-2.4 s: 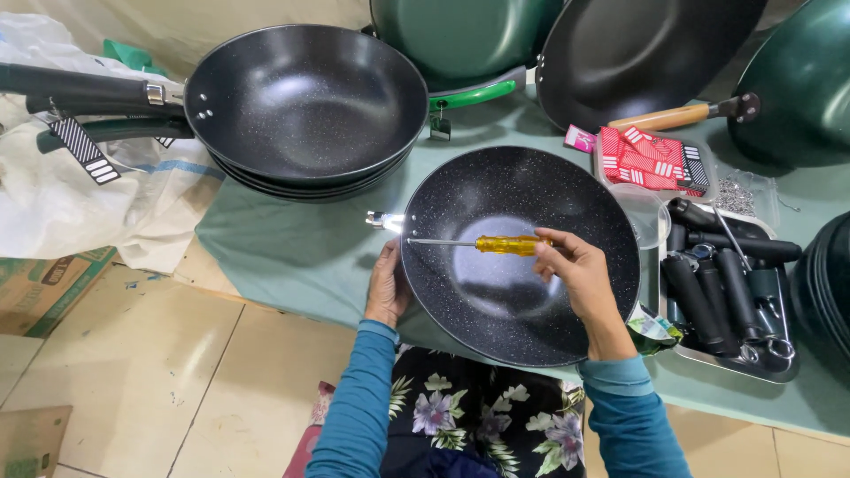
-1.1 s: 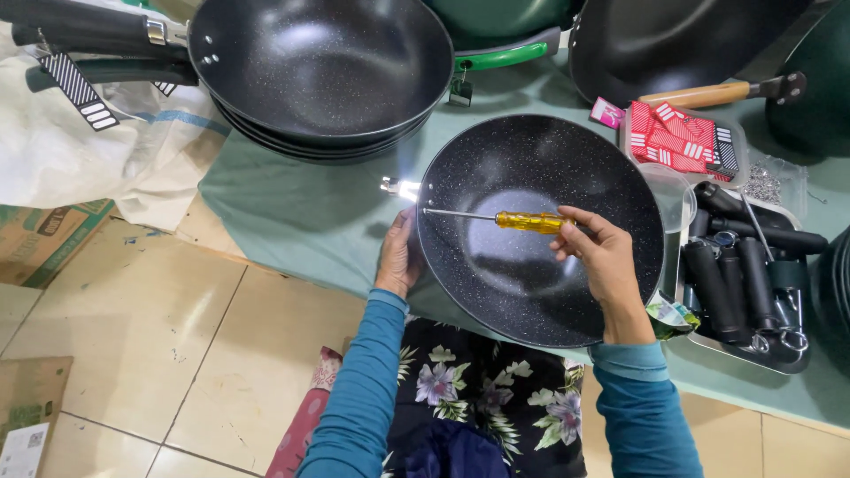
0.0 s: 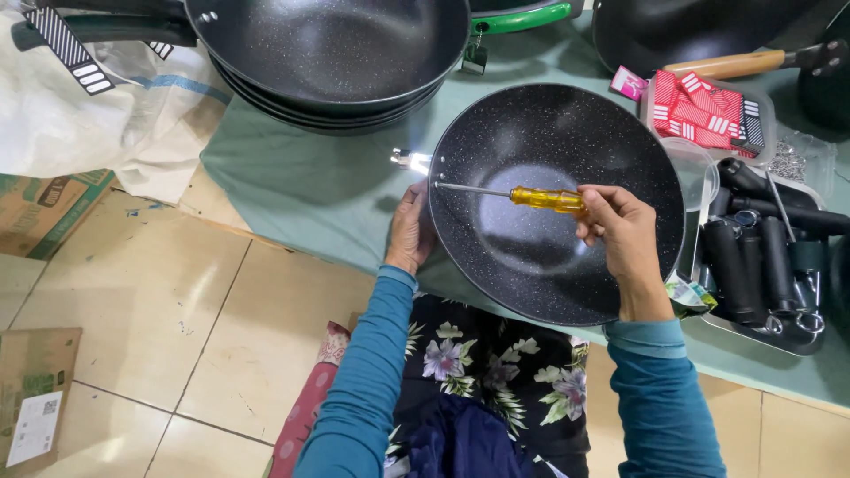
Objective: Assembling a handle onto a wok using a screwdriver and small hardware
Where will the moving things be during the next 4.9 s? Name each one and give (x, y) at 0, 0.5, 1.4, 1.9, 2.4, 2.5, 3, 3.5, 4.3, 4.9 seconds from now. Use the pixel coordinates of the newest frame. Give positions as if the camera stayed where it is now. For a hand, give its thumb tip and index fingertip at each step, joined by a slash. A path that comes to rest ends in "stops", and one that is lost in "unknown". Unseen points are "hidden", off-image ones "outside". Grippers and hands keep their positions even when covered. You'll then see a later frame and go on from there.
black speckled wok: (555, 204) (554, 206) (560, 213) (560, 213) (560, 213) (560, 213) (556, 214) (549, 217) (533, 236) (507, 226)
yellow-handled screwdriver: (522, 195) (522, 193) (558, 211) (727, 350) (739, 341) (718, 322) (676, 283) (676, 281) (686, 280) (686, 280)
left hand: (431, 188)/(429, 189) (429, 189)/(428, 191) (424, 222)/(418, 208) (719, 395)/(739, 368) (671, 346)/(702, 311) (663, 339)/(689, 306) (646, 348)/(621, 318) (572, 315)/(576, 326) (443, 264)/(437, 273) (475, 322)/(447, 287)
right hand: (587, 192)/(583, 187) (583, 197)/(583, 184) (632, 225)/(627, 211) (815, 413)/(812, 389) (795, 408)/(806, 397) (756, 376)/(776, 370) (667, 320)/(688, 311) (673, 318)/(684, 308) (662, 285)/(668, 256) (561, 329)/(584, 286)

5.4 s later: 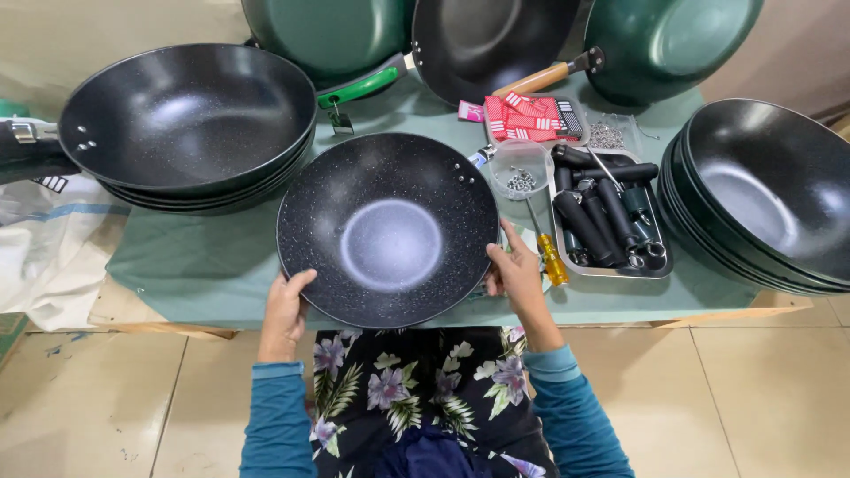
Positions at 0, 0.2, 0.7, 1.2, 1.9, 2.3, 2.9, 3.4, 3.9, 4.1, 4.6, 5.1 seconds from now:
black handle grip: (582, 228) (582, 228) (582, 228) (582, 228) (610, 203) (602, 231) (589, 274) (590, 273) (583, 263) (581, 261) (583, 256) (587, 251)
left hand: (316, 272)/(307, 255) (325, 268)/(307, 254) (340, 281)/(320, 266) (342, 322)/(356, 322) (512, 245)/(512, 238) (499, 218)/(527, 223) (526, 255)/(524, 249) (518, 246)/(522, 247) stops
right hand: (492, 248)/(505, 222) (477, 273)/(505, 245) (455, 304)/(494, 268) (577, 253)/(573, 236) (593, 217)/(641, 181) (611, 223)/(655, 206) (619, 265)/(617, 259) (618, 254)/(640, 256) (614, 250)/(631, 251) (611, 253)/(627, 249) (607, 249)/(637, 248) (607, 242)/(643, 241)

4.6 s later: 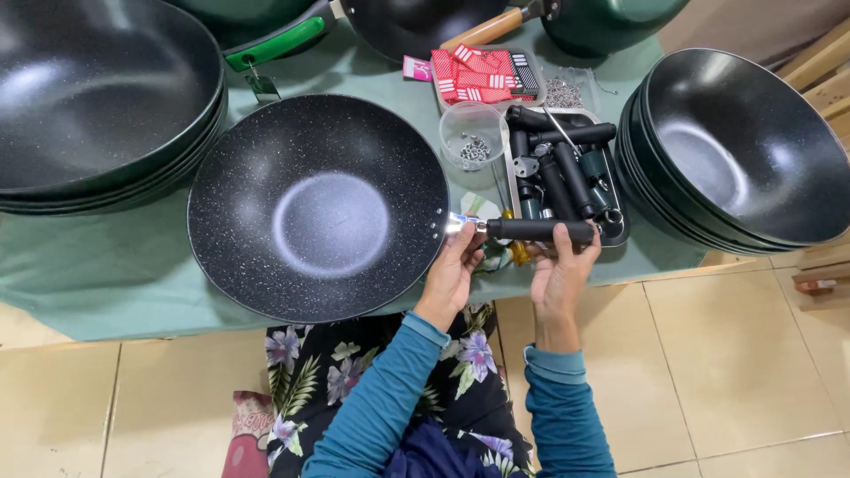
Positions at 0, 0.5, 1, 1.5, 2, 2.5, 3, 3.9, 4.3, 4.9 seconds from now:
black handle grip: (538, 231) (541, 227) (535, 227) (525, 228) (524, 231) (520, 229) stops
eye bolt with dark green end cap: (594, 165) (594, 165) (594, 165) (594, 165) (594, 165) (594, 165) (591, 162) (600, 217) (592, 213) (644, 281)
left hand: (469, 225)/(472, 229) (469, 226)/(472, 230) (469, 224)/(470, 231) (470, 224)/(471, 230) (473, 225)/(473, 230) (533, 250)/(532, 240) (553, 262)/(557, 246) (554, 265)/(555, 250) (553, 270)/(560, 255) (490, 223)/(492, 230)
right hand: (562, 225)/(592, 221) (562, 219)/(598, 215) (569, 220)/(581, 223) (554, 227)/(572, 226) (552, 232)/(569, 228) (600, 228)/(596, 216) (616, 209)/(617, 204) (614, 236)/(610, 230) (607, 225)/(601, 221) (674, 289)/(668, 284)

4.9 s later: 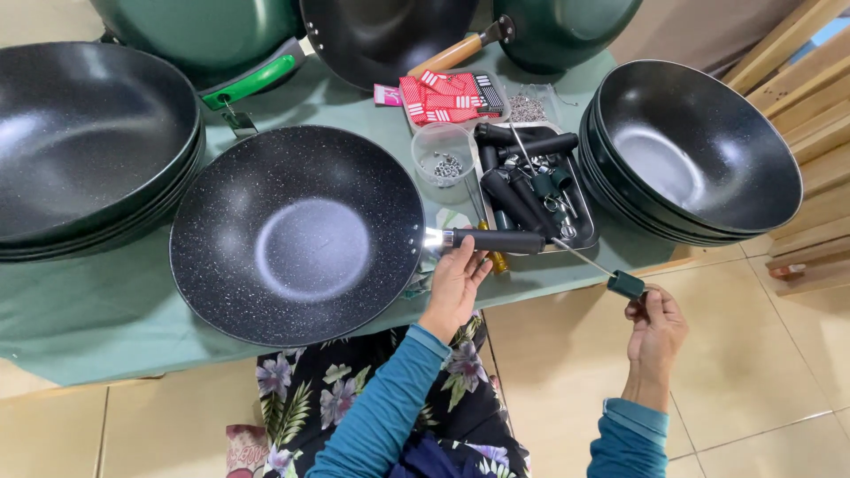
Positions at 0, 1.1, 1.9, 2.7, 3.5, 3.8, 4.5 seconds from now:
eye bolt with dark green end cap: (626, 284) (620, 263) (562, 245) (557, 245) stops
left hand: (470, 240)/(473, 247) (466, 240)/(475, 238) (465, 238)/(472, 246) (469, 236)/(479, 243) (520, 229)/(527, 239) stops
right hand: (654, 289)/(648, 285) (654, 257)/(644, 255) (589, 239)/(582, 234) (572, 244)/(569, 227) (587, 235)/(576, 218) (574, 248)/(590, 216) (580, 251)/(585, 234)

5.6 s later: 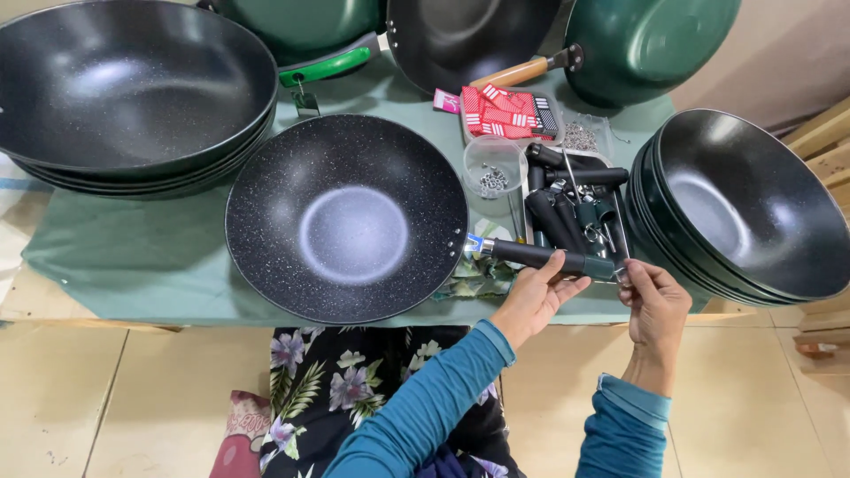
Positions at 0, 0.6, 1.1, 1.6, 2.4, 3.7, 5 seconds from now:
right hand: (634, 262)/(632, 259) (639, 268)/(640, 261) (631, 269)/(626, 264) (625, 276)/(624, 272) (623, 273)/(622, 272) (622, 253)/(633, 236) (629, 274)/(626, 255)

